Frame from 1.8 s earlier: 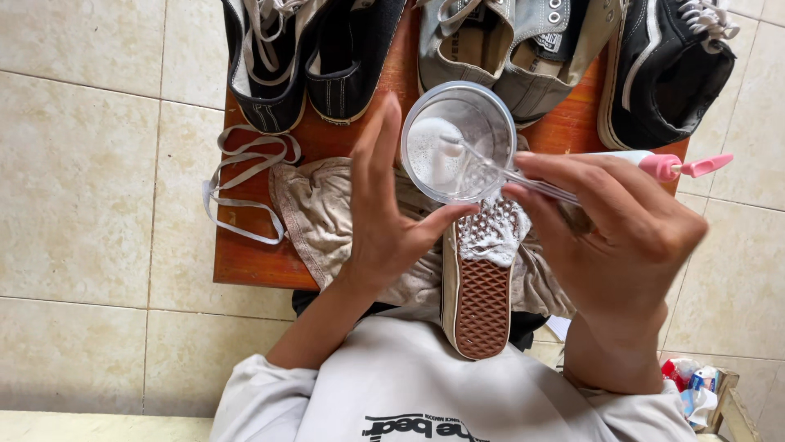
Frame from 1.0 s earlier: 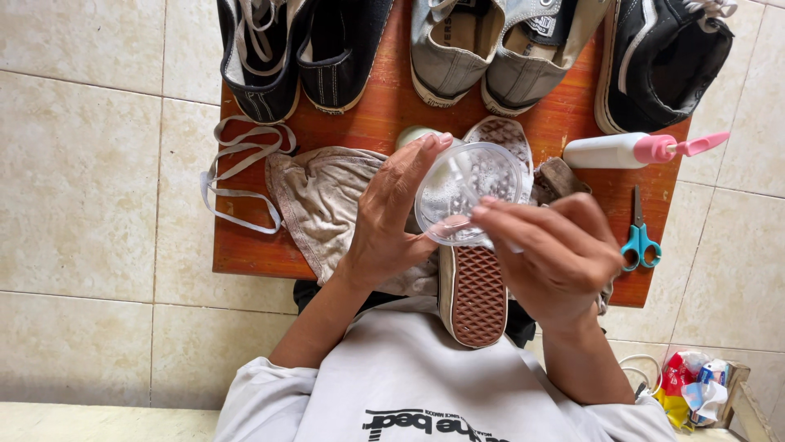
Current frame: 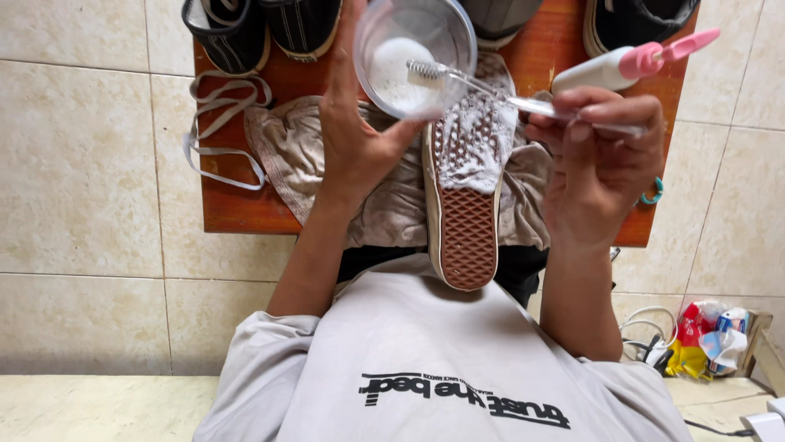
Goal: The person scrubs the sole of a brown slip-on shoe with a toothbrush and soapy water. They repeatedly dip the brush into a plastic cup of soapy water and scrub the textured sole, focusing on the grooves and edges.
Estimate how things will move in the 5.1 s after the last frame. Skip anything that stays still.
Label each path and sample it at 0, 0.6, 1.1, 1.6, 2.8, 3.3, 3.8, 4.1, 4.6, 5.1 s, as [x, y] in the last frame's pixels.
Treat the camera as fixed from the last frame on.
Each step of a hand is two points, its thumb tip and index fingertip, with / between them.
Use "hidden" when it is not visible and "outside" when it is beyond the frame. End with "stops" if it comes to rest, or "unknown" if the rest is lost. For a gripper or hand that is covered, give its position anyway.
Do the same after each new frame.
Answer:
clear plastic toothbrush: [521, 102] [535, 197] [523, 183] [542, 179] [528, 179] [511, 171] [515, 182] [528, 174] [551, 174] [530, 182]
left hand: [446, 112]/[346, 7] [431, 175]/[368, 121] [459, 225]/[410, 127] [459, 228]/[411, 128] [464, 230]/[422, 127] stops
right hand: [577, 121]/[592, 116] [571, 196]/[591, 199] [552, 178]/[573, 179] [573, 175]/[596, 176] [561, 172]/[582, 172] [541, 162]/[564, 161] [545, 176]/[569, 176] [560, 166]/[586, 164] [584, 166]/[609, 168] [558, 174]/[583, 173]

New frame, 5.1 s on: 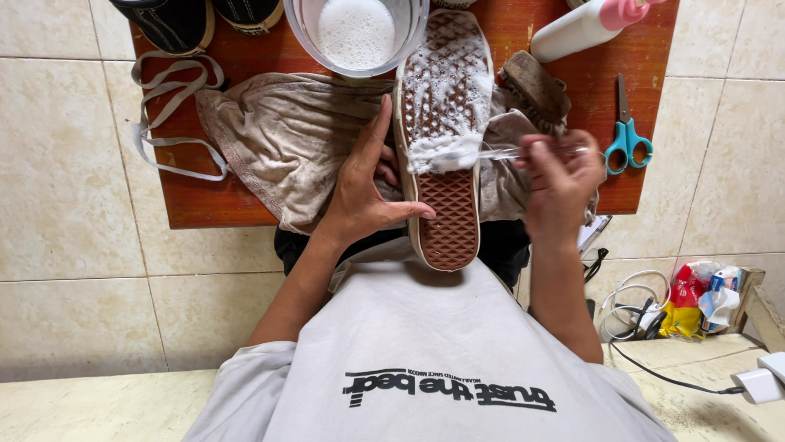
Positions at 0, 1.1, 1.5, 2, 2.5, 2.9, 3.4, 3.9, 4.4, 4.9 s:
clear plastic toothbrush: [510, 152] [535, 148] [532, 146] [509, 159] [498, 165] [502, 162] [532, 150] [527, 151] [500, 164] [530, 145]
right hand: [539, 141]/[566, 138] [569, 136]/[598, 134] [567, 134]/[595, 132] [536, 148]/[564, 146] [526, 153]/[555, 152] [528, 149]/[555, 142] [564, 137]/[591, 135] [553, 137]/[581, 134] [526, 150]/[553, 143] [557, 133]/[584, 129]

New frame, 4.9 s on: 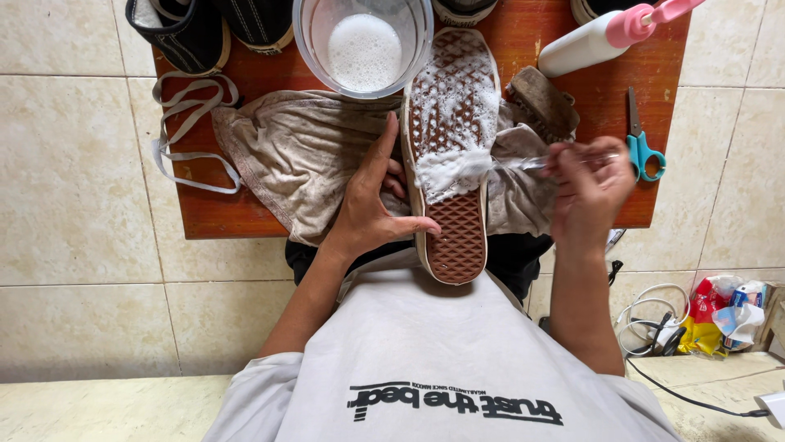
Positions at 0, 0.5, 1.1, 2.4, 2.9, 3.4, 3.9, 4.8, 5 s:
clear plastic toothbrush: [538, 162] [536, 160] [499, 177] [495, 176] [495, 173] [495, 172] [546, 159] [537, 152] [524, 183]
right hand: [566, 150]/[594, 147] [569, 149]/[597, 147] [521, 163]/[547, 157] [523, 158]/[550, 152] [522, 159]/[552, 154] [524, 158]/[552, 155] [577, 149]/[605, 149] [565, 143]/[592, 148] [550, 173]/[574, 179]

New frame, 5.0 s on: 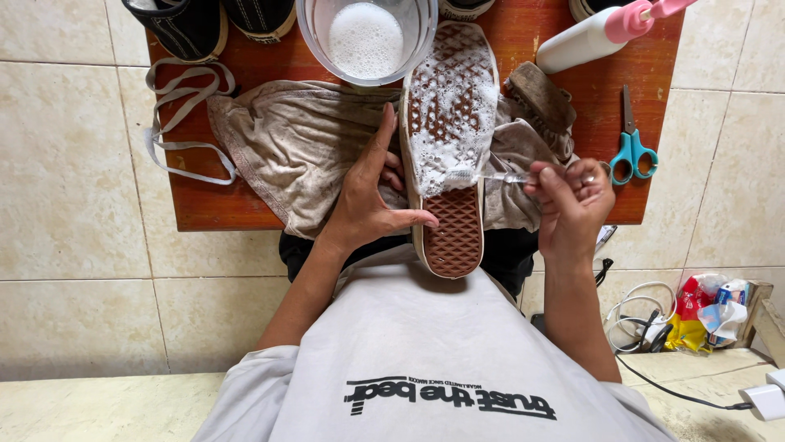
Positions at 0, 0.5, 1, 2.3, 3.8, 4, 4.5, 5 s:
clear plastic toothbrush: [520, 178] [520, 197] [529, 163] [510, 200] [482, 177] [494, 152] [498, 169] [488, 181]
right hand: [545, 168]/[569, 175] [513, 201]/[506, 187] [527, 163]/[516, 156] [506, 199]/[498, 198] [483, 177]/[468, 184] [493, 158]/[479, 161] [492, 169]/[488, 176] [486, 181]/[476, 182]

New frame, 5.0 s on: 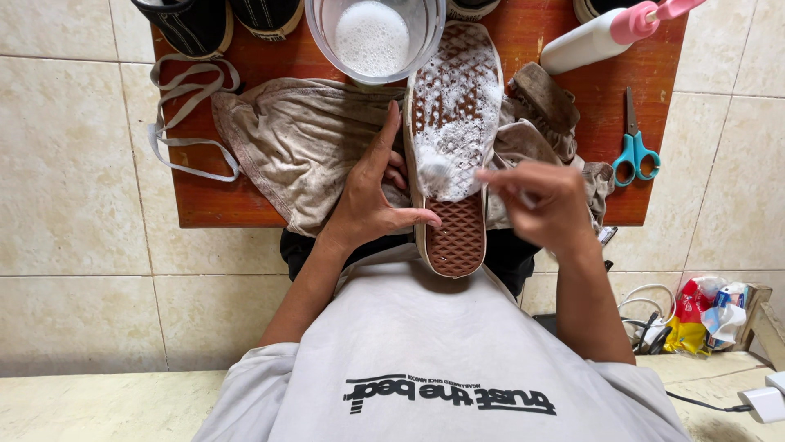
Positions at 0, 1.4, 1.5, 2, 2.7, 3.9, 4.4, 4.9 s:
clear plastic toothbrush: [493, 180] [505, 189] [521, 167] [499, 196] [507, 196] [510, 186] [521, 162] [493, 173]
right hand: [491, 181]/[482, 181] [501, 186]/[496, 187] [516, 170]/[507, 170] [491, 194]/[483, 197] [502, 201]/[499, 206] [510, 190]/[505, 195] [517, 164]/[507, 163] [493, 172]/[484, 179]

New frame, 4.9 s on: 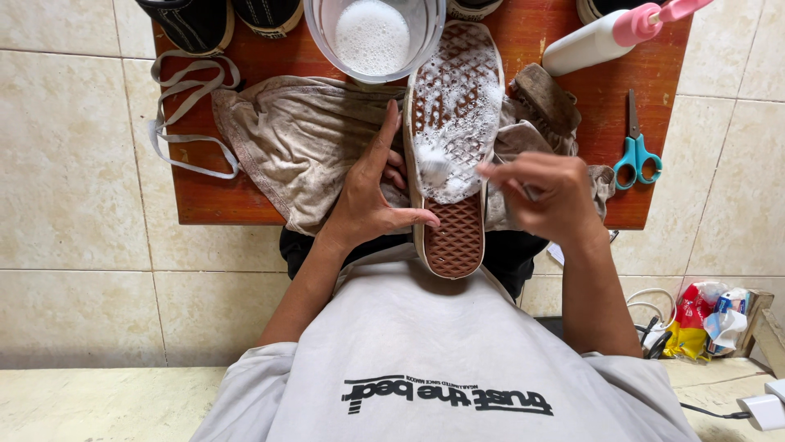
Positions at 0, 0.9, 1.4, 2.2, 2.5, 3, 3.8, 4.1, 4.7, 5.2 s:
clear plastic toothbrush: [493, 174] [512, 143] [501, 179] [511, 175] [513, 169] [513, 172] [513, 185] [526, 152] [525, 178] [530, 165]
right hand: [493, 174]/[484, 180] [510, 146]/[500, 151] [499, 180]/[488, 182] [506, 178]/[499, 175] [514, 173]/[503, 172] [509, 171]/[503, 169] [505, 180]/[502, 187] [524, 146]/[518, 146] [518, 176]/[516, 173] [528, 161]/[525, 157]

